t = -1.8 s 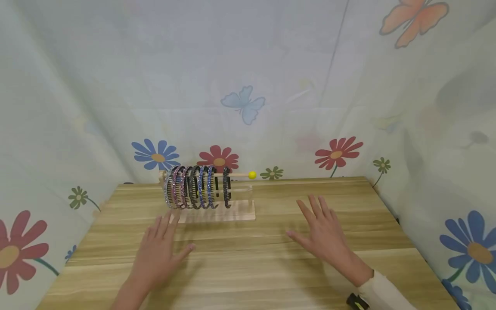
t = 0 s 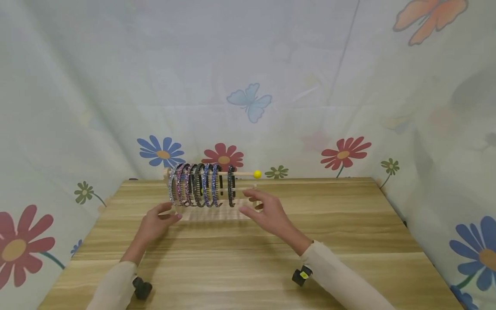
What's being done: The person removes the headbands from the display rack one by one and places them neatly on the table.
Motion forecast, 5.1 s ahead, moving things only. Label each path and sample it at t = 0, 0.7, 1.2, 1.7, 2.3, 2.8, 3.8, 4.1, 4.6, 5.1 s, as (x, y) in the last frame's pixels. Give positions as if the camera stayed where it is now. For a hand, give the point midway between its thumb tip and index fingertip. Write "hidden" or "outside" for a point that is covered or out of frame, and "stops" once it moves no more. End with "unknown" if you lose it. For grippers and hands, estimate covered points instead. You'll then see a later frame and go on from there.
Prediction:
black toothed headband: (232, 186) (231, 185) (231, 185) (231, 184) (232, 184) (237, 181) (243, 173) (243, 171) (248, 167) (255, 164)
right hand: (236, 199) (229, 198) (226, 197) (225, 198) (227, 197) (232, 194) (238, 189) (239, 189) (244, 185) (250, 181)

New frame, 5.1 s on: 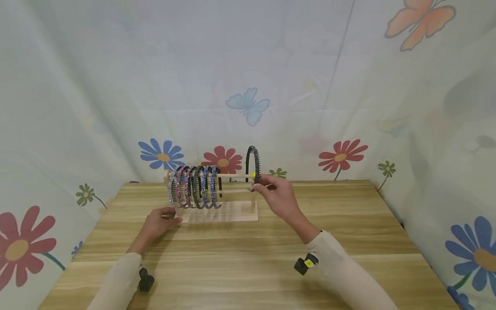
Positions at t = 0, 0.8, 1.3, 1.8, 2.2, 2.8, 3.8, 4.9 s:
black toothed headband: (253, 166) (277, 164) (305, 165) (327, 170) (342, 173) (354, 180) (364, 196) (365, 204)
right hand: (248, 183) (272, 179) (296, 178) (315, 180) (325, 179) (332, 180) (341, 192) (340, 199)

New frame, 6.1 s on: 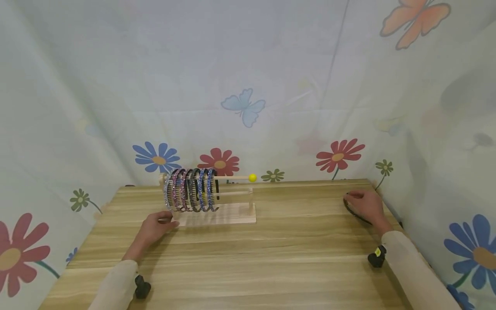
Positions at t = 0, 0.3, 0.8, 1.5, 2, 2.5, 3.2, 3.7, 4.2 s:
right hand: (339, 194) (336, 187) (321, 179) (285, 179) (259, 185) (233, 193) (212, 202) (206, 202) (205, 202)

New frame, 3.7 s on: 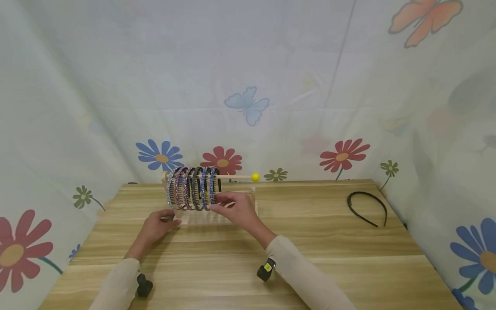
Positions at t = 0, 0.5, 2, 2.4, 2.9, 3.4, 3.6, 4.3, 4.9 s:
blue patterned headband: (215, 188) (215, 188) (230, 180) (232, 177) (235, 174) (242, 172) (245, 170) (257, 168) (273, 168)
right hand: (208, 201) (207, 201) (226, 191) (228, 189) (232, 187) (238, 185) (240, 184) (251, 179) (264, 177)

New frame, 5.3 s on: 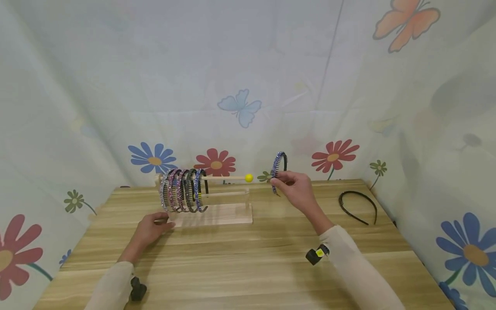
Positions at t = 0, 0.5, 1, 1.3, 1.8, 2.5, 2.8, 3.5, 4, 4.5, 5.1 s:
blue patterned headband: (279, 171) (296, 177) (308, 184) (313, 190) (319, 197) (319, 202) stops
right hand: (267, 178) (279, 177) (288, 180) (292, 184) (296, 190) (297, 192) (298, 194) (296, 195) (294, 185) (279, 180) (246, 189)

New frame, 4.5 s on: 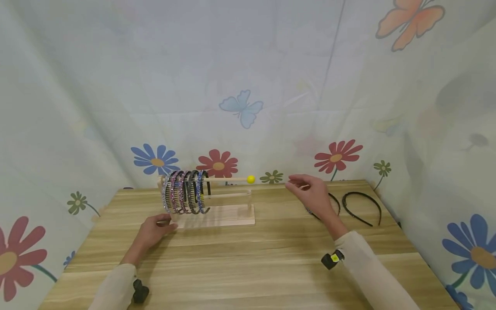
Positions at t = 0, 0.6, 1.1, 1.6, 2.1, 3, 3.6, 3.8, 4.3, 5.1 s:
blue and pink speckled headband: (201, 192) (201, 192) (201, 192) (201, 192) (202, 191) (207, 189) (218, 183) (221, 181) (223, 179) (235, 174)
right hand: (281, 181) (248, 190) (219, 199) (202, 203) (197, 203) (201, 200) (214, 194) (217, 192) (219, 190) (230, 184)

